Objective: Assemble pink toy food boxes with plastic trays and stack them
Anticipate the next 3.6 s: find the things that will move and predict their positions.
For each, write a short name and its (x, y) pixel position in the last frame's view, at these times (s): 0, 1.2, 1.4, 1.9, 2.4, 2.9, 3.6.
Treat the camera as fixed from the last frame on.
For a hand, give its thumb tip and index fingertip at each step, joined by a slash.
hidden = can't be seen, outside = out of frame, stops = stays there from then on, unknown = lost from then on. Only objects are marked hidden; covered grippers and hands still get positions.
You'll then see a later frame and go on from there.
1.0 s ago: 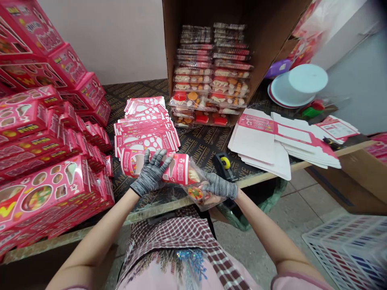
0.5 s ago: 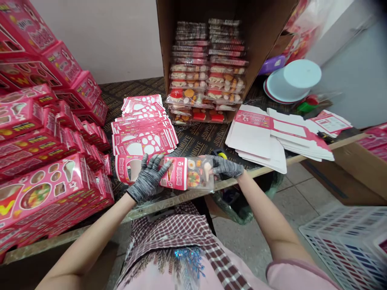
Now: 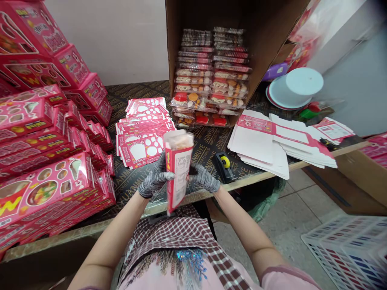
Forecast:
pink toy food box: (178, 174) (183, 173) (184, 173) (183, 173) (188, 174) (190, 173) (192, 173)
clear plastic tray of toy food: (179, 141) (183, 166) (184, 165) hidden hidden hidden hidden
right hand: (187, 178)/(180, 165) (190, 158)/(190, 147) (197, 156)/(192, 148) (196, 156)/(194, 157) (196, 169)/(194, 165) (233, 173)/(233, 174) (238, 179)/(238, 183)

